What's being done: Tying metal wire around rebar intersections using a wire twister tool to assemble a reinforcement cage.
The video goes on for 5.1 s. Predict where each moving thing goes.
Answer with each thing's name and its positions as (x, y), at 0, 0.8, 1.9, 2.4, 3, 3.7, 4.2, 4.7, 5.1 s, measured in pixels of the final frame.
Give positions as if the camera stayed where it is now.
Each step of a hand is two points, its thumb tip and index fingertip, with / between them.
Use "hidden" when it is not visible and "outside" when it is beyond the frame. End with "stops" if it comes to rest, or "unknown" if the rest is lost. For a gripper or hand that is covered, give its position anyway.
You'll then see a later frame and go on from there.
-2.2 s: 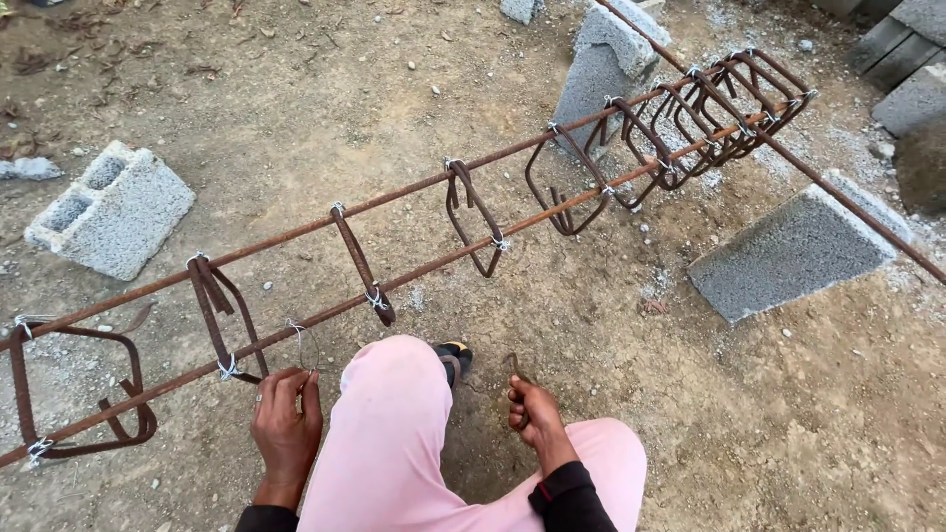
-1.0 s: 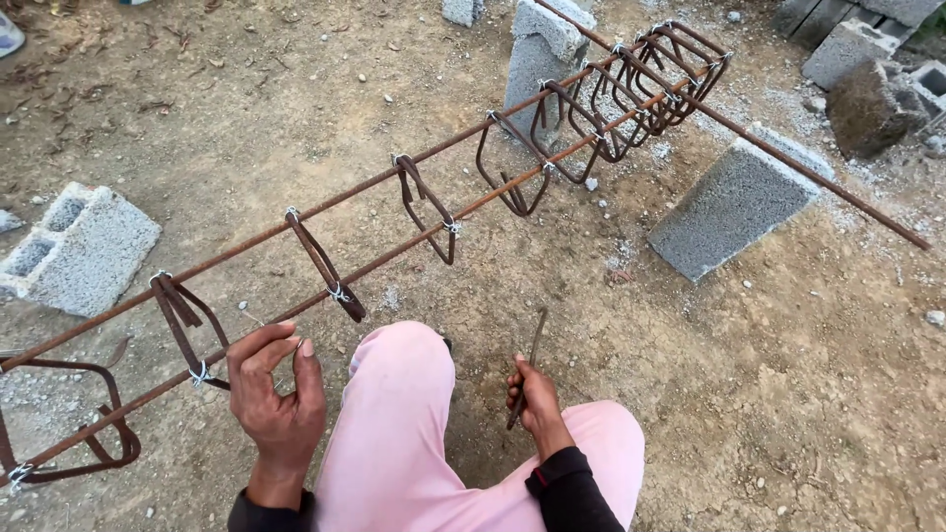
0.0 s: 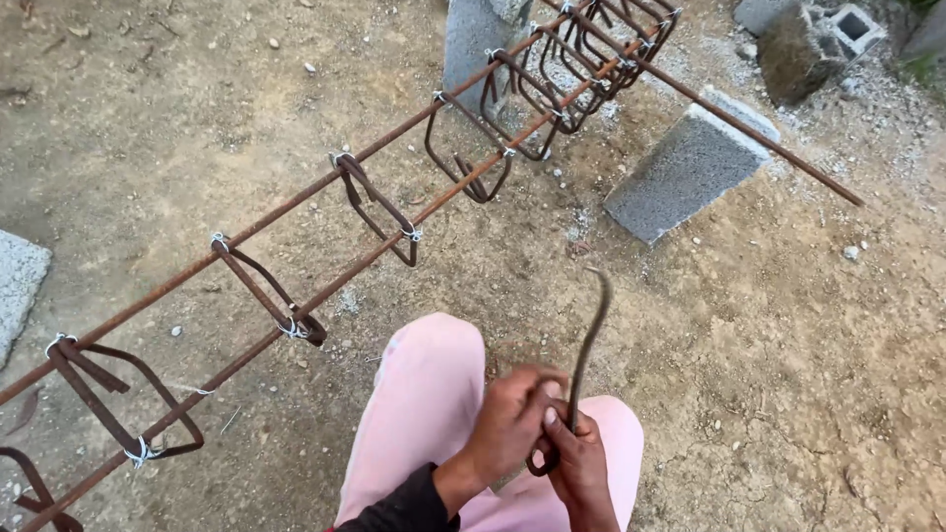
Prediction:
hooked metal wire twister tool: (579, 369) (544, 190) (690, 159) (608, 87) (622, 78) (574, 99) (619, 160) (614, 168) (604, 182)
folded silver tie wire: (510, 476) (496, 220) (680, 215) (569, 249) (553, 182) (511, 178) (534, 139) (536, 143) (541, 141)
left hand: (555, 387)/(564, 378) (481, 237)/(493, 239) (659, 233)/(666, 236) (566, 264)/(567, 251) (552, 201)/(544, 176) (527, 187)/(531, 188) (527, 149)/(541, 149) (527, 155)/(536, 153) (528, 157)/(538, 161)
right hand: (550, 419)/(538, 407) (519, 243)/(522, 215) (677, 211)/(686, 203) (624, 122)/(620, 97) (626, 91)/(611, 73) (594, 120)/(584, 110) (639, 175)/(629, 159) (629, 185)/(620, 167) (613, 201)/(603, 199)

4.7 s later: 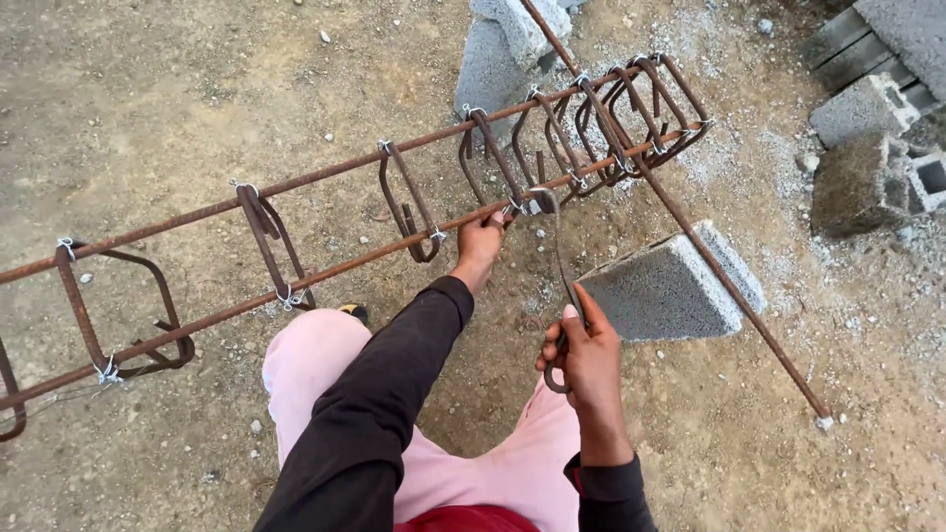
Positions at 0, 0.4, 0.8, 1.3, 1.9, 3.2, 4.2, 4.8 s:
hooked metal wire twister tool: (566, 285) (549, 296) (524, 305) (525, 300) (515, 311) (497, 298) (557, 303) (515, 313)
left hand: (500, 218)/(511, 218) (502, 219)/(511, 227) (507, 229)/(517, 241) (505, 229)/(517, 238) (524, 224)/(516, 241) (533, 226)/(529, 230) (519, 219)/(521, 227) (515, 220)/(517, 243)
right hand: (573, 313)/(575, 285) (550, 324)/(541, 315) (514, 336)/(514, 329) (514, 341)/(515, 337) (504, 338)/(504, 331) (472, 352)/(480, 336) (580, 347)/(554, 356) (522, 352)/(505, 356)

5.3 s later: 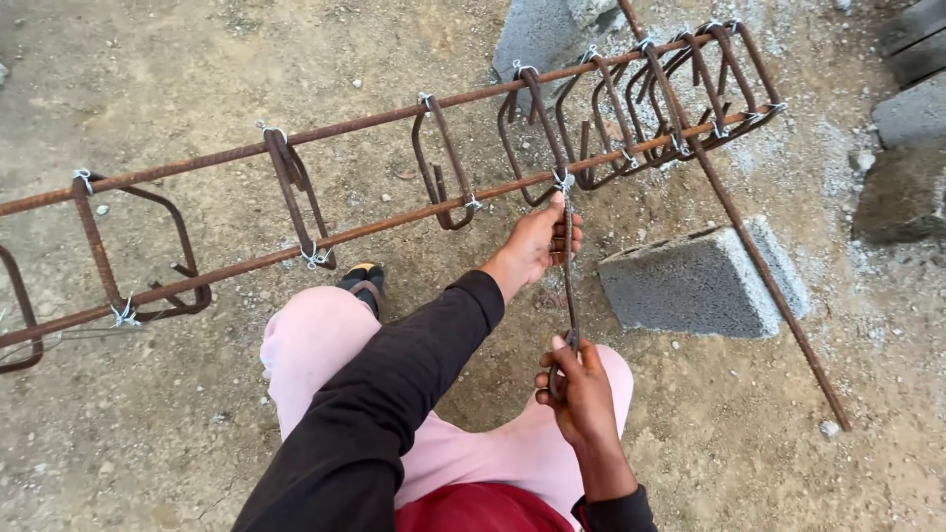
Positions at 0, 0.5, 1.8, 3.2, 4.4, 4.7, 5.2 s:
hooked metal wire twister tool: (571, 296) (568, 294) (652, 171) (616, 121) (639, 132) (641, 128) (650, 127)
left hand: (558, 199)/(578, 222) (554, 197)/(570, 223) (524, 196)/(533, 176) (530, 206)/(529, 167) (412, 122)/(430, 83) stops
right hand: (564, 342)/(559, 338) (556, 362)/(556, 322) (700, 174)/(682, 168) (664, 81)/(697, 71) (671, 106)/(723, 112) (673, 105)/(725, 107) (687, 93)/(738, 119)

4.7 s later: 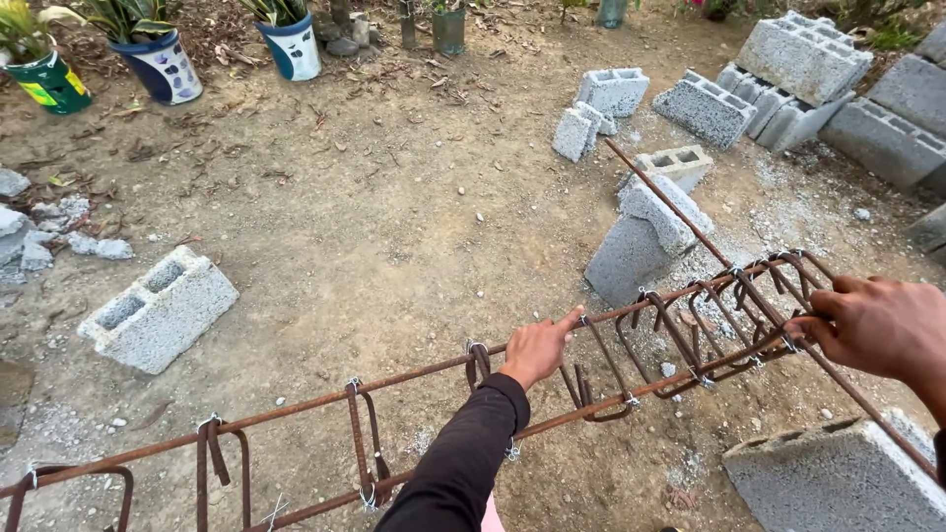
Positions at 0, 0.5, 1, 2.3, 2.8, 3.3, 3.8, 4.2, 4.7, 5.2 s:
hooked metal wire twister tool: (769, 338) (775, 337) (795, 354) (726, 499) (633, 454) (615, 429) (612, 433) (624, 442) (672, 504) (737, 451)
left hand: (563, 333)/(578, 306) (562, 331)/(574, 305) (556, 331)/(575, 309) (565, 337)/(581, 317) (569, 341)/(582, 319) (569, 341)/(582, 319) (562, 337)/(577, 317) (565, 339)/(579, 318) (589, 336)/(581, 303) (588, 334)/(573, 326)
right hand: (796, 323)/(837, 324) (802, 314)/(852, 332) (838, 342)/(883, 379) outside (619, 488)/(586, 470) (598, 448)/(568, 433) (592, 450)/(564, 442) (605, 468)/(577, 461) (654, 521)/(648, 513) (711, 462)/(705, 478)

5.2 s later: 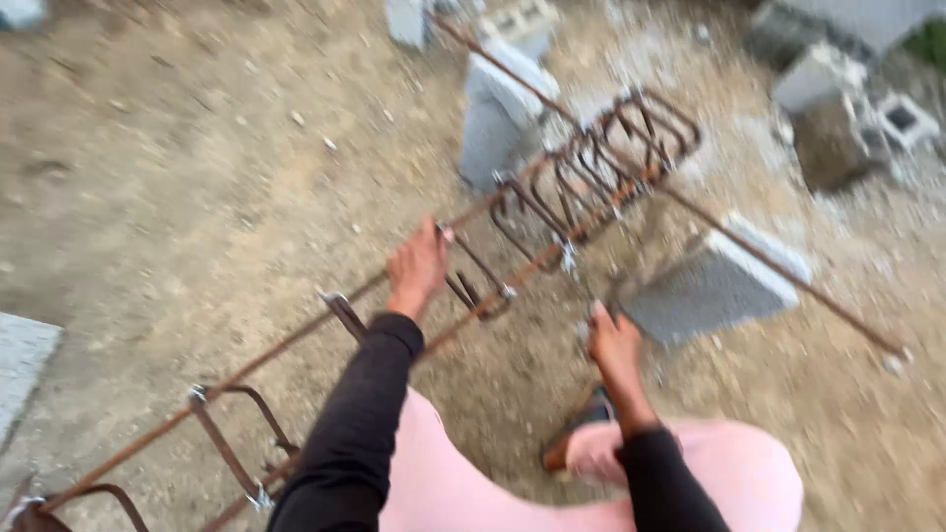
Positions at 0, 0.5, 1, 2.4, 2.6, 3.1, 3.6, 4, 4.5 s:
hooked metal wire twister tool: (613, 296) (576, 259) (586, 258) (574, 268) (568, 255) (610, 263) (649, 226) (616, 219) (603, 205)
left hand: (448, 237)/(434, 233) (445, 238)/(433, 235) (447, 238)/(433, 235) (450, 237)/(435, 231) (451, 238)/(436, 234) (459, 237)/(437, 232) (466, 227)/(433, 229) (508, 240)/(501, 229) (529, 248)/(515, 238)
right hand: (594, 314)/(592, 329) (557, 304)/(565, 324) (567, 302)/(574, 321) (558, 288)/(559, 300) (549, 291)/(551, 302) (547, 293)/(544, 299) (619, 286)/(618, 281) (618, 274)/(615, 283) (593, 268)/(585, 278)

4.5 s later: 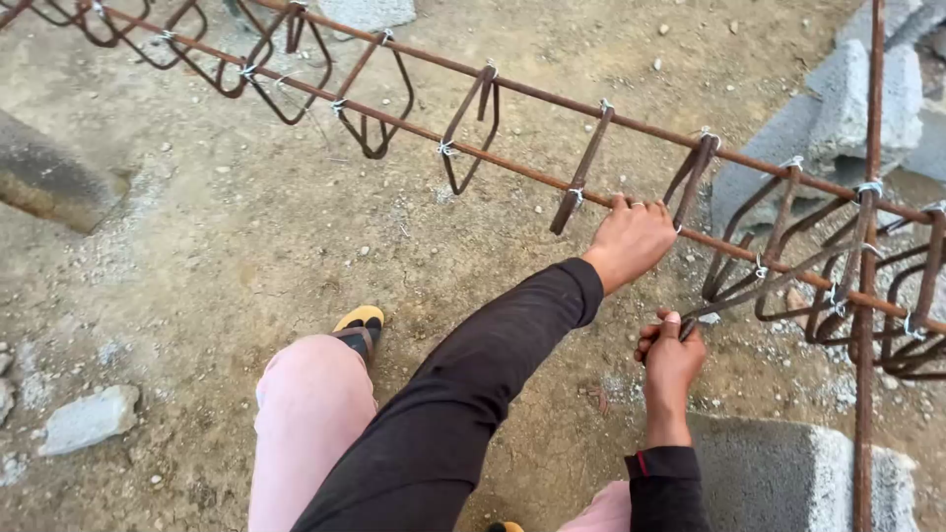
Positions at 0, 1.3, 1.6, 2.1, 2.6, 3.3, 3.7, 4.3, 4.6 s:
hooked metal wire twister tool: (769, 285) (768, 284) (775, 284) (780, 284) (776, 286) (768, 304) (760, 292) (735, 320) (725, 331)
left hand: (654, 222)/(657, 205) (647, 214)/(652, 218) (656, 215)/(655, 221) (660, 222)/(672, 211) (663, 225)/(670, 212) (682, 242)/(678, 215) (620, 243)/(619, 216) (336, 139)/(329, 133) (336, 115)/(329, 104)
right hand: (679, 316)/(664, 315) (694, 318)/(674, 317) (694, 318)/(675, 319) (696, 317)/(675, 317) (697, 318)/(677, 319) (709, 316)/(710, 317) (691, 316)/(691, 310) unknown

